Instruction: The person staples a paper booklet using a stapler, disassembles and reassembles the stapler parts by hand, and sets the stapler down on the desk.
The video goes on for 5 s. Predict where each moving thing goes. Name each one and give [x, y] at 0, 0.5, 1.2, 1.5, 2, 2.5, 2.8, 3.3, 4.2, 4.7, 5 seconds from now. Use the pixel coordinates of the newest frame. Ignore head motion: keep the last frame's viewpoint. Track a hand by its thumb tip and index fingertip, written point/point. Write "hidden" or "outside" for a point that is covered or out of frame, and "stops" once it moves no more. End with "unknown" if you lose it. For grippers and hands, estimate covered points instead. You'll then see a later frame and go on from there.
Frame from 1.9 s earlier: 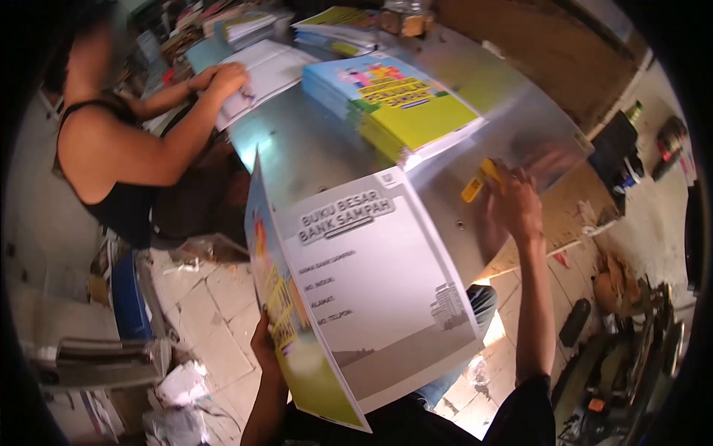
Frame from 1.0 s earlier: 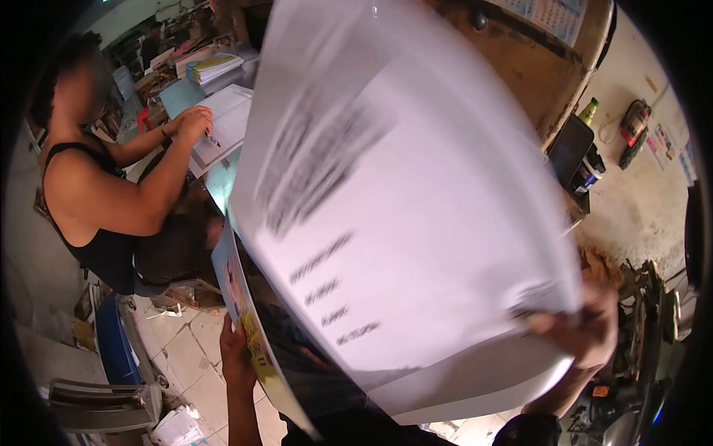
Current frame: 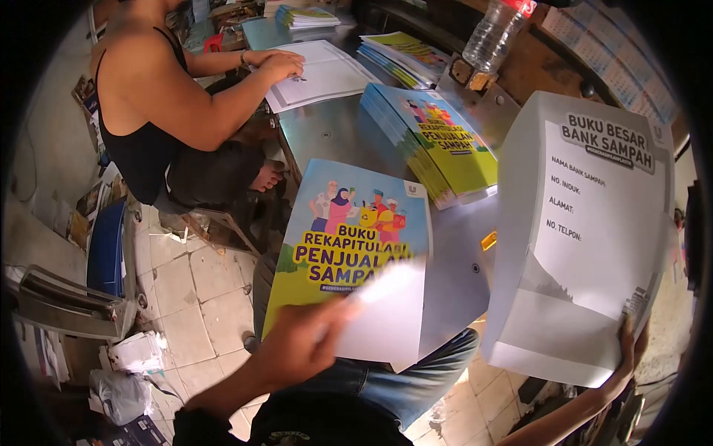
colorful blue and green booklet: [348, 256] [364, 265] [362, 236] [415, 117] [449, 143] stops
white printed inner pages: [579, 240] [454, 263] hidden hidden hidden hidden hidden hidden hidden hidden hidden
yellow stapler: [512, 242] [512, 242] [512, 242] [512, 242] [512, 242] [512, 242] [512, 242] [512, 242] [490, 286] [460, 317] [447, 317]
small yellow stapler base cap: [489, 240] [489, 240] [489, 240] [489, 240] [489, 240] [490, 255] [425, 142] [424, 186] [413, 289] [404, 290] [406, 296]
left hand: [343, 323]/[348, 308] [284, 291]/[275, 254] [282, 248]/[282, 223] [380, 126]/[371, 118] [498, 211]/[487, 175] [484, 253]/[492, 240] [436, 130]/[428, 128] [448, 126]/[440, 124] [423, 290]/[416, 272] [397, 288]/[397, 256] [398, 298]/[399, 265]
right hand: [628, 335]/[634, 312] [446, 303]/[440, 271] [462, 319]/[449, 289] [450, 359]/[444, 341] [518, 256]/[535, 237] [515, 247]/[533, 232] [593, 256]/[608, 234] [593, 247]/[604, 230] [502, 280]/[478, 258] [444, 332]/[445, 293] [429, 336]/[444, 290]

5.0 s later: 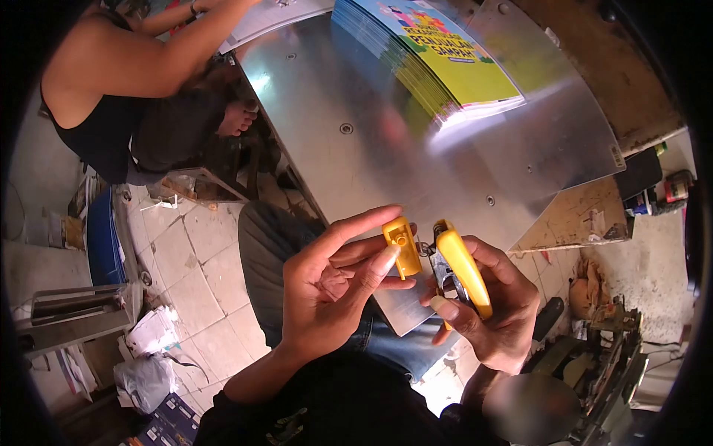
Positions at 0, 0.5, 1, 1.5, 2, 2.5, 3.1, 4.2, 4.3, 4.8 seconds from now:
yellow stapler: [460, 273] [460, 272] [446, 266] [429, 270] [426, 268] [415, 269] [395, 258] [388, 256] [389, 261] [401, 268]
small yellow stapler base cap: [402, 248] [405, 257] [402, 265] [388, 265] [388, 265] [382, 266] [374, 258] [376, 281] stops
left hand: [390, 253]/[388, 204] [402, 288]/[399, 224] [401, 303]/[400, 231] [385, 293]/[384, 224] [388, 279]/[360, 198] [385, 284]/[364, 206] [380, 270]/[362, 218] [381, 294]/[328, 213] [383, 296]/[335, 222] [383, 292]/[353, 221]
right hand: [436, 306]/[455, 237] [450, 301]/[456, 240] [452, 290]/[429, 244] [425, 294]/[423, 234] [421, 284]/[418, 234] [411, 289]/[407, 234] [422, 267]/[403, 232] [404, 309]/[426, 273] [399, 311]/[423, 276] [398, 318]/[412, 302]

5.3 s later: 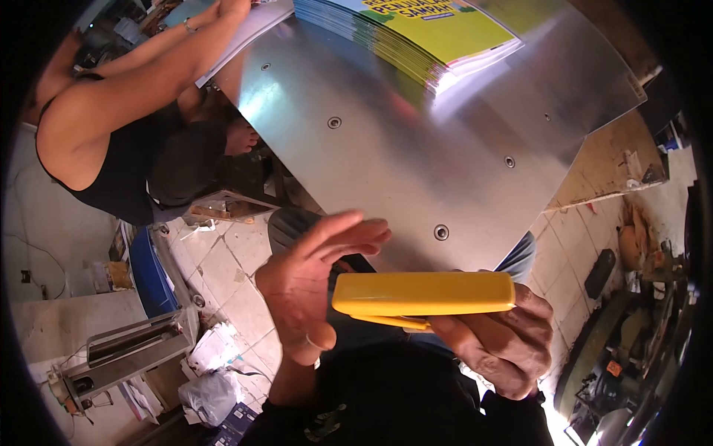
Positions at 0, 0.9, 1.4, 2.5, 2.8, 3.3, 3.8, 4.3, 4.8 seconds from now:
yellow stapler: [423, 294] [445, 256] [463, 276] [475, 242] [472, 238] [452, 235] [411, 234] [428, 271] [409, 246]
small yellow stapler base cap: [390, 321] [428, 304] [455, 318] [450, 291] [454, 289] [448, 289] [455, 274] [454, 259] [453, 246]
left hand: [338, 341]/[349, 207] [413, 295]/[432, 239] [436, 309]/[438, 241] [428, 289]/[361, 210] [430, 293]/[380, 225] [427, 290]/[377, 235] [407, 288]/[378, 236] [421, 324]/[381, 259] [423, 233]/[386, 170]
right hand: [434, 329]/[434, 319] [457, 311]/[546, 254] [453, 322]/[469, 269] [454, 310]/[465, 268] [453, 307]/[470, 267] [451, 307]/[463, 260] [441, 293]/[461, 249] [445, 300]/[464, 259] [458, 264]/[448, 204]

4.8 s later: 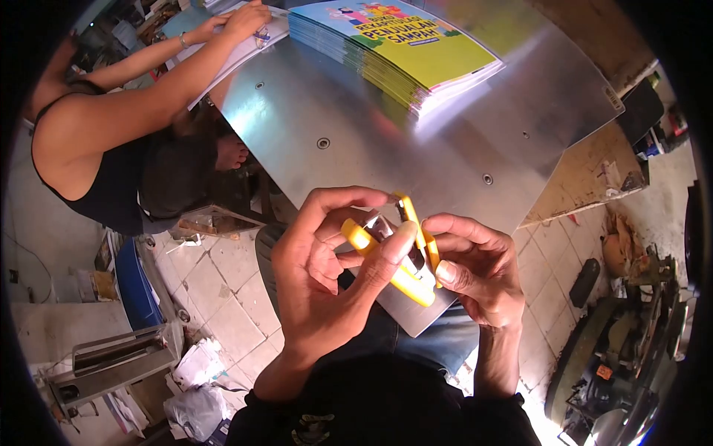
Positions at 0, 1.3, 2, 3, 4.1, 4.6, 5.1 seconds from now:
yellow stapler: [392, 256] [398, 258] [405, 258] [399, 274] [404, 283] [394, 280] [394, 274]
small yellow stapler base cap: [432, 256] [427, 248] [427, 257] [417, 274] [426, 263] [404, 259] [401, 255]
left hand: [405, 244]/[371, 188] [406, 232]/[396, 202] [370, 245]/[371, 218] [381, 291]/[406, 263] [368, 288]/[404, 252] [373, 271]/[391, 252] [362, 264]/[387, 249]
right hand: [437, 272]/[428, 218] [436, 275]/[426, 244] [444, 267]/[426, 242] [422, 297]/[419, 264] [423, 304]/[429, 247] [415, 294]/[409, 249] [414, 290]/[406, 247]

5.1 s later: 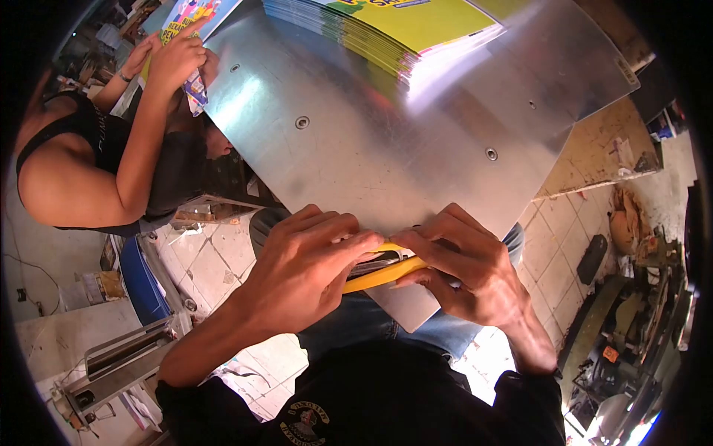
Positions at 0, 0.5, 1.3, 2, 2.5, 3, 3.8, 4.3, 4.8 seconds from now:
colorful blue and green booklet: [405, 9] [405, 9] [405, 9] [405, 9] [405, 9] [405, 9] [405, 9] outside [424, 144]
yellow stapler: [384, 269] [385, 268] [393, 278] [415, 210] [463, 197] [460, 195] [498, 158] [525, 143] [622, 203]
small yellow stapler base cap: [392, 246] [396, 249] [417, 251] hidden hidden hidden hidden hidden hidden
left hand: [348, 258]/[376, 240] [351, 257]/[381, 239] [352, 253]/[369, 249] [378, 203]/[387, 185] [445, 191]/[450, 173] [439, 189]/[446, 170] [463, 177]/[471, 143] [426, 82]/[437, 41] [383, 306]/[403, 290]
right hand: [408, 284]/[396, 239] [414, 287]/[404, 237] [406, 308]/[433, 209] outside unknown

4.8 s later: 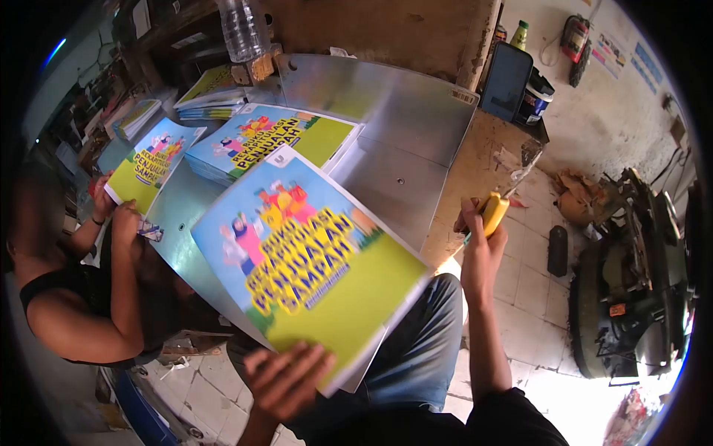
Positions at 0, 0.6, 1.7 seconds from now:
colorful blue and green booklet: [306, 262] [321, 325] [328, 318]
yellow stapler: [490, 215] [527, 130] [526, 112]
left hand: [313, 374]/[325, 360] [331, 376]/[319, 338] [325, 339]/[303, 300]
right hand: [470, 206]/[465, 208] [519, 126]/[527, 109] [525, 116]/[526, 91]

